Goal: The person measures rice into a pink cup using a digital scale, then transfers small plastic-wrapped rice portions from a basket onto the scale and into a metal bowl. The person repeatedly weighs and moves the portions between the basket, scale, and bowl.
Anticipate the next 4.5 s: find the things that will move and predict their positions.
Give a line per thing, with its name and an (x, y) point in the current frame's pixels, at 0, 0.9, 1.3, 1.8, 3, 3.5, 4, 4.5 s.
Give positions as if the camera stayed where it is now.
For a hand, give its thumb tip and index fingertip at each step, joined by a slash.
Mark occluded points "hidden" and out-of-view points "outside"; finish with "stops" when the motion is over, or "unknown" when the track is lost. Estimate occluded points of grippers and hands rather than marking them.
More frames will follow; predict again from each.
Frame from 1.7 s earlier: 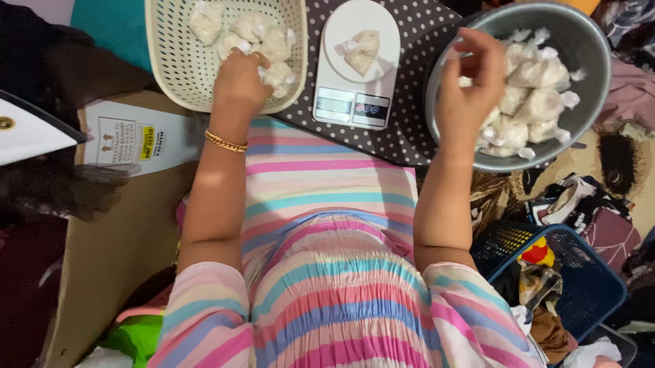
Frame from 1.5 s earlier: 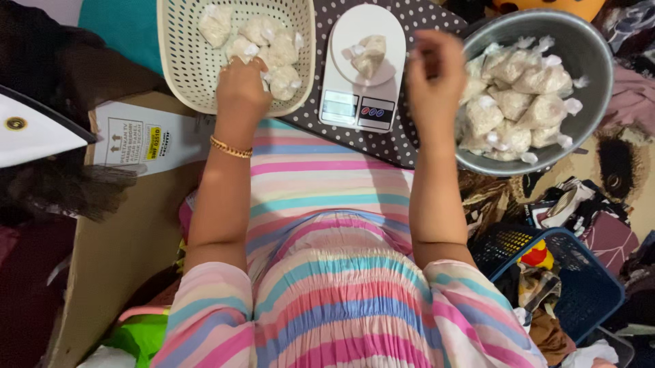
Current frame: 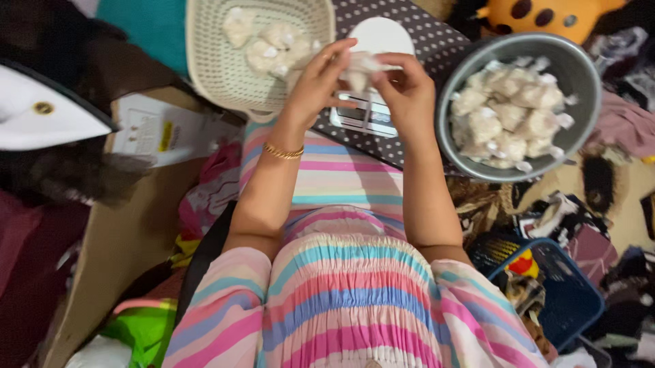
small plastic bag of rice: (362, 70) (350, 50) (440, 76) (437, 90) hidden hidden hidden hidden
small plastic bag of rice: (301, 78) (374, 74) (374, 74) (379, 73) (375, 66) (375, 66) (381, 79) (390, 75)
small plastic bag of rice: hidden hidden hidden hidden hidden (279, 48) (360, 43) (376, 55)
left hand: (343, 60)/(351, 52) (254, 71)/(250, 52) (289, 63)/(288, 41) (376, 79)/(380, 65) (290, 68)/(301, 44) (278, 53)/(277, 48) (351, 53)/(349, 44) (347, 71)/(357, 47)
right hand: (376, 76)/(381, 61) (363, 53)/(366, 39) (449, 78)/(461, 71) (447, 91)/(456, 84) (430, 66)/(435, 56) (425, 67)/(428, 58) (392, 74)/(396, 73) (404, 75)/(405, 74)

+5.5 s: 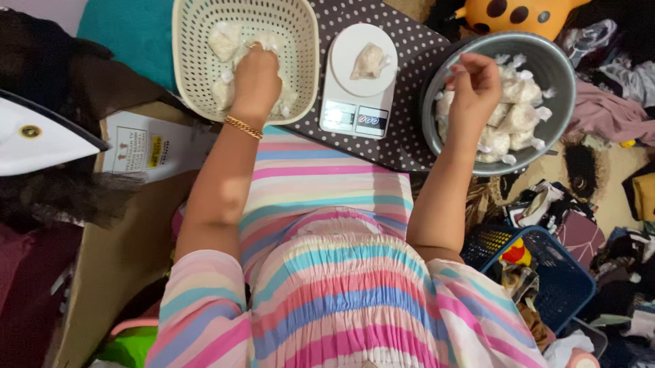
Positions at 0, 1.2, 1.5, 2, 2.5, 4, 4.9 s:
small plastic bag of rice: (369, 61) (398, 75) (315, 84) (272, 77) hidden hidden hidden
small plastic bag of rice: (246, 59) (362, 64) (369, 60) (369, 60) (369, 60) hidden hidden
small plastic bag of rice: (224, 40) (224, 40) hidden hidden hidden (275, 49) (359, 59)
left hand: (267, 73)/(271, 68) (359, 56)/(355, 43) (262, 28)/(261, 17) (250, 67)/(234, 27) (241, 56)/(234, 50) (262, 56)/(253, 49) (257, 59)/(256, 52)
right hand: (461, 66)/(464, 58) (410, 78)/(414, 75) (330, 85)/(332, 79) (341, 63)/(340, 52) (269, 44)/(264, 33) (291, 89)/(304, 30) (435, 52)/(443, 27)

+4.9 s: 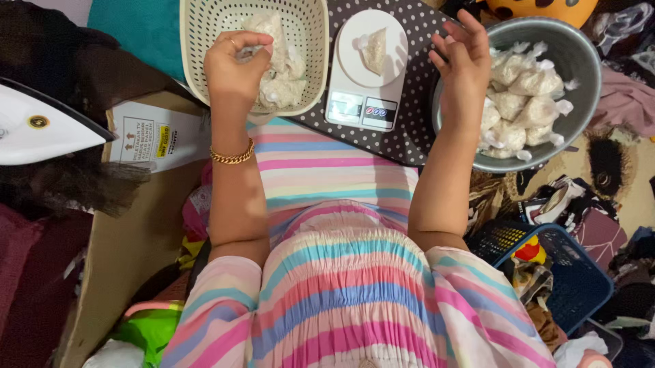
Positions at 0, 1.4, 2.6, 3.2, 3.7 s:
left hand: (268, 49)/(267, 42) (226, 69)/(193, 40) (241, 85)/(194, 57) (231, 79)/(190, 61) (229, 82)/(187, 59)
right hand: (453, 42)/(463, 15) (362, 43)/(362, 15) (534, 151)/(575, 141) (532, 141)/(571, 139) (526, 144)/(568, 142)

